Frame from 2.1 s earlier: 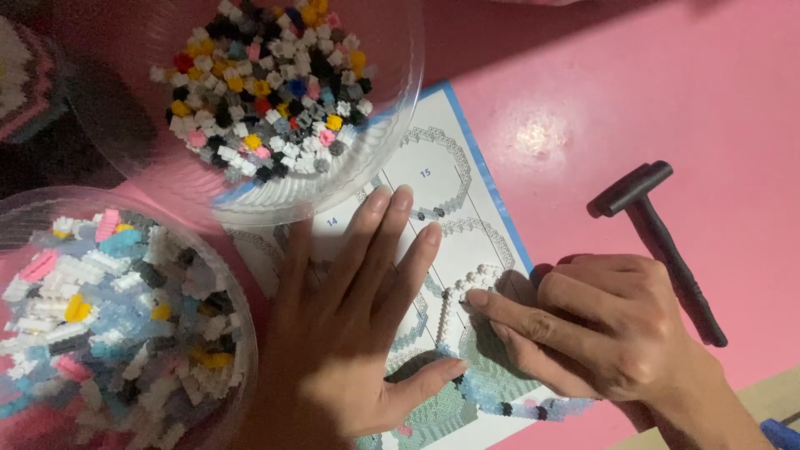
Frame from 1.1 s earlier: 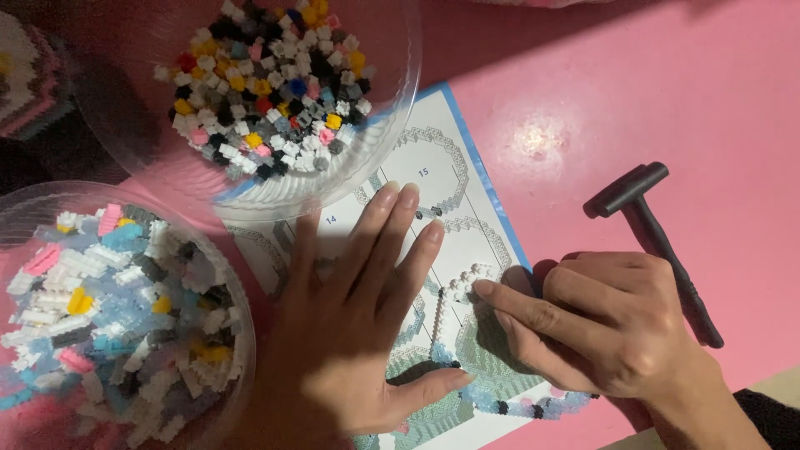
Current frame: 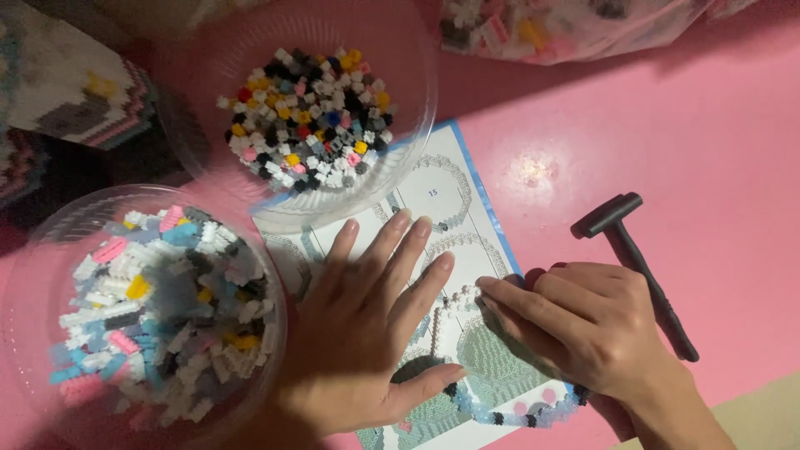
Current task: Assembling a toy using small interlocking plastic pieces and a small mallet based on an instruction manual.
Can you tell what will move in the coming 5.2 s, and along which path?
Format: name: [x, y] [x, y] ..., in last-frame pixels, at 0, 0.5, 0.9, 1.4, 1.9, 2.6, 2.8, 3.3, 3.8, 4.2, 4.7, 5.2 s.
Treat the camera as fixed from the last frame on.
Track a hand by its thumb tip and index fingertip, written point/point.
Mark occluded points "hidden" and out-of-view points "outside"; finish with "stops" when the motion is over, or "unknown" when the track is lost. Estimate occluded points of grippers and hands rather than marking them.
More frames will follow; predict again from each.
small white ridged block: hidden hidden hidden hidden hidden hidden hidden hidden [437, 251] [582, 264] [487, 321] [500, 300]
small white ridged block: hidden hidden hidden hidden hidden hidden hidden hidden [465, 246] [591, 260] stops
left hand: [469, 364]/[450, 258] [453, 371]/[462, 319] [449, 381]/[465, 319] [445, 377]/[463, 322] outside/[436, 353] [434, 428]/[405, 378] [435, 425]/[424, 355] [433, 425]/[426, 352] [440, 424]/[422, 356] [457, 406]/[428, 300] [451, 380]/[439, 296] [452, 384]/[436, 304]
right hand: [485, 302]/[485, 281] [513, 284]/[499, 269] [519, 273]/[515, 271] [519, 274]/[513, 271] [513, 271]/[506, 266] [108, 291]/[89, 255] [88, 285]/[34, 254] [94, 297]/[52, 286] [445, 265]/[412, 232] [576, 288]/[580, 235] [486, 353]/[491, 325] [511, 329]/[507, 299]

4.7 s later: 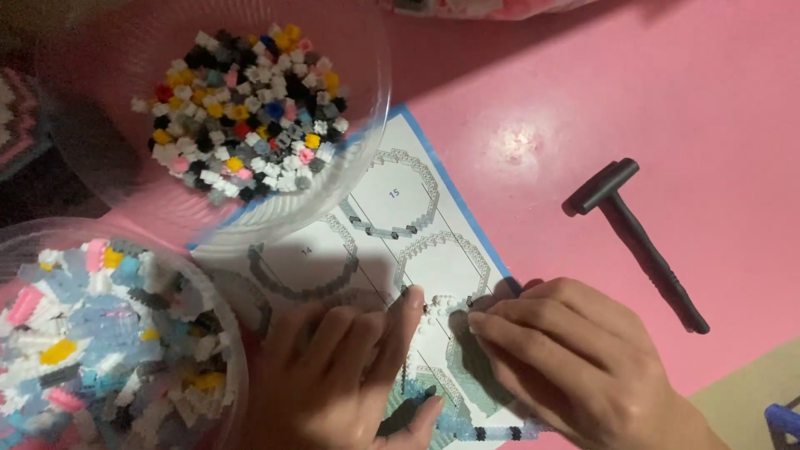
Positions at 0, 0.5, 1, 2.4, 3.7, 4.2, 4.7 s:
small white ridged block: [475, 319] [487, 293] [484, 291] [449, 286] [451, 295] [450, 297] [447, 303]
left hand: [441, 389]/[419, 296] [445, 388]/[418, 303] [430, 387]/[429, 304] [458, 400]/[430, 302] [461, 386]/[429, 306] [444, 387]/[443, 305] [456, 395]/[428, 310]
right hand: [477, 356]/[479, 323] [502, 326]/[495, 292] [497, 315]/[501, 278] [470, 298]/[463, 275] [472, 313]/[468, 282] [469, 314]/[461, 285] [601, 296]/[618, 253]

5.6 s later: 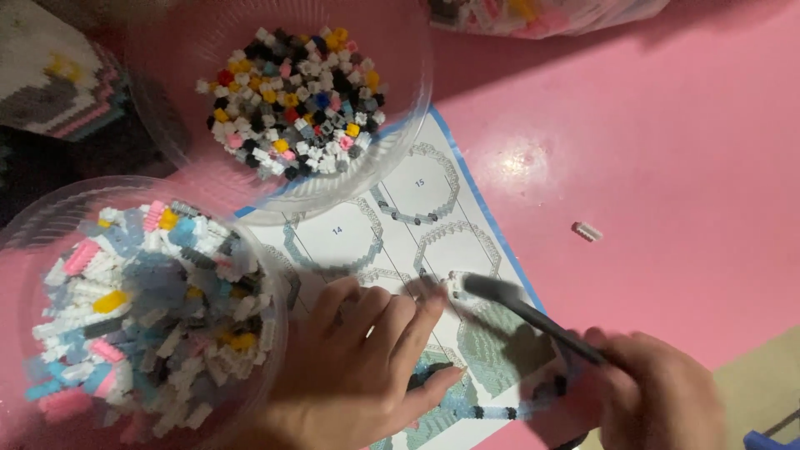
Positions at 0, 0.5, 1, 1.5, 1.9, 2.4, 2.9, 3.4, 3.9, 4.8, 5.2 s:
small black mallet: [538, 320] [640, 279] [670, 195] [662, 190] stops
small white ridged block: [588, 231] [588, 231] [588, 231] [501, 281] [488, 298] [488, 317] [494, 319] [480, 283] [476, 285] stops
left hand: [463, 368]/[437, 299] [469, 367]/[440, 289] [465, 364]/[453, 297] [460, 361]/[461, 296] [461, 364]/[457, 294] [456, 368]/[458, 301] [453, 367]/[457, 299] stops
right hand: [590, 361]/[583, 352] [691, 316]/[671, 324] [682, 235]/[689, 222] [508, 297]/[507, 269] [503, 317]/[499, 295] [497, 336]/[491, 314] [510, 337]/[501, 311] [493, 295]/[481, 275] [491, 294]/[480, 277] [487, 298]/[480, 280] [488, 302]/[484, 283]

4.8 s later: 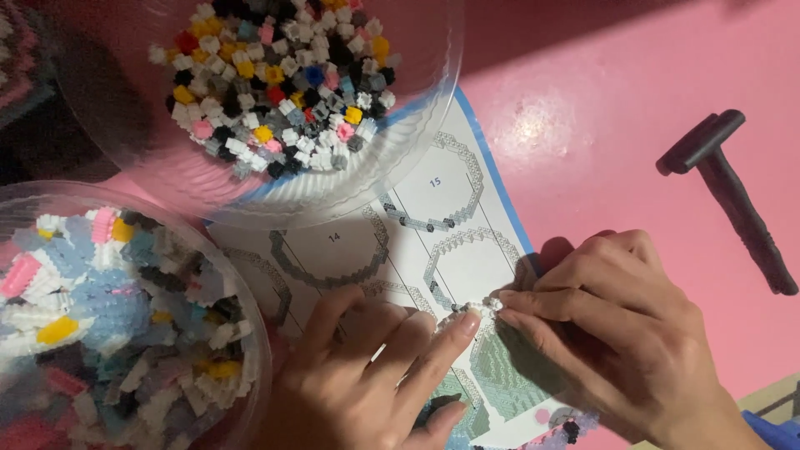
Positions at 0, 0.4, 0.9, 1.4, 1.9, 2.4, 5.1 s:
small black mallet: [731, 195] [731, 195] [731, 195] [746, 234] [621, 376] [585, 369] [726, 202]
left hand: [467, 391]/[473, 316] [467, 391]/[470, 316] [462, 396]/[468, 319] [464, 405]/[470, 327] [469, 406]/[465, 325] [470, 408]/[467, 326] unknown
right hand: [509, 324]/[501, 301] [510, 330]/[505, 304] [653, 272]/[682, 231] [779, 304]/[792, 295] [631, 398]/[624, 402] [633, 404]/[627, 405] [150, 295]/[137, 264]

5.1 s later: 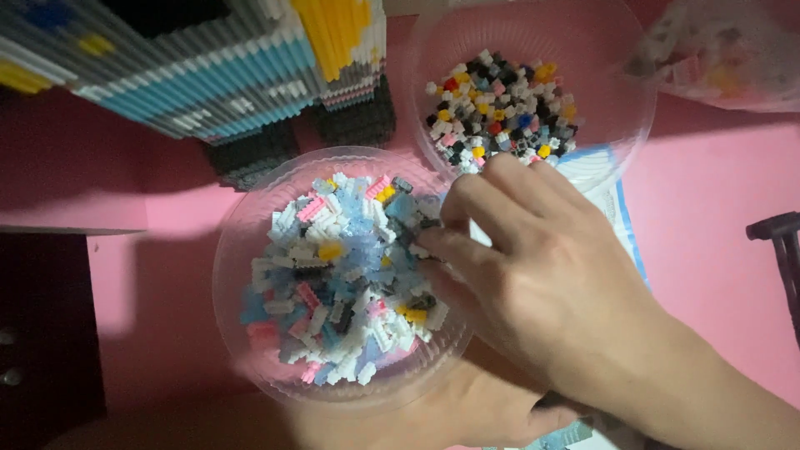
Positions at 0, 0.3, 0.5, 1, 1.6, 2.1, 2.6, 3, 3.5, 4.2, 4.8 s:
small white ridged block: hidden hidden [632, 311] [691, 315] [684, 333] [657, 351] [660, 336] [655, 335] [651, 331] [639, 325] [638, 325]
tiny light blue block: hidden hidden [600, 317] [561, 312] hidden hidden hidden hidden hidden hidden hidden
right hand: [420, 260]/[426, 238] [452, 258]/[462, 248] [614, 340]/[623, 302] [695, 329]/[697, 326] [687, 341]/[689, 341] [661, 367]/[666, 350] [656, 357]/[669, 341] [652, 354]/[664, 330] [655, 347]/[657, 325] [650, 339]/[647, 323] [657, 341]/[649, 323]

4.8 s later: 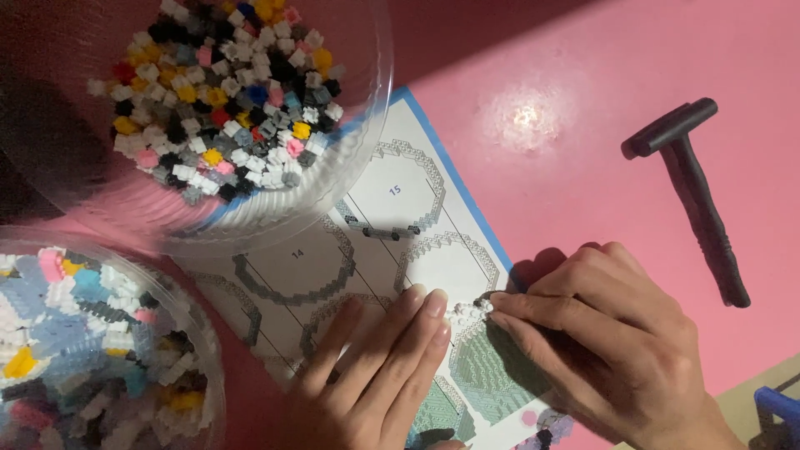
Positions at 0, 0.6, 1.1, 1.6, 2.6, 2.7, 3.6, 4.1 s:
partial ring of white, blue and black blocks: [435, 435] [435, 435] [435, 435] [435, 435] outside outside [440, 403] [440, 403]
small white ridged block: [484, 305] [486, 308] [473, 319] [501, 344] [524, 345] [528, 359] [508, 330] [508, 330]
left hand: [441, 358]/[448, 323] outside/[451, 323] outside/[445, 324] [452, 414]/[431, 357] [468, 423]/[476, 381] [471, 431]/[478, 377] [495, 437]/[489, 319] outside/[485, 319]
right hand: [505, 322]/[497, 299] [498, 324]/[504, 302] [480, 342]/[473, 317] [502, 389]/[517, 348] [544, 374]/[525, 348] [547, 380]/[526, 349] [530, 372]/[519, 340] [515, 361]/[501, 329]

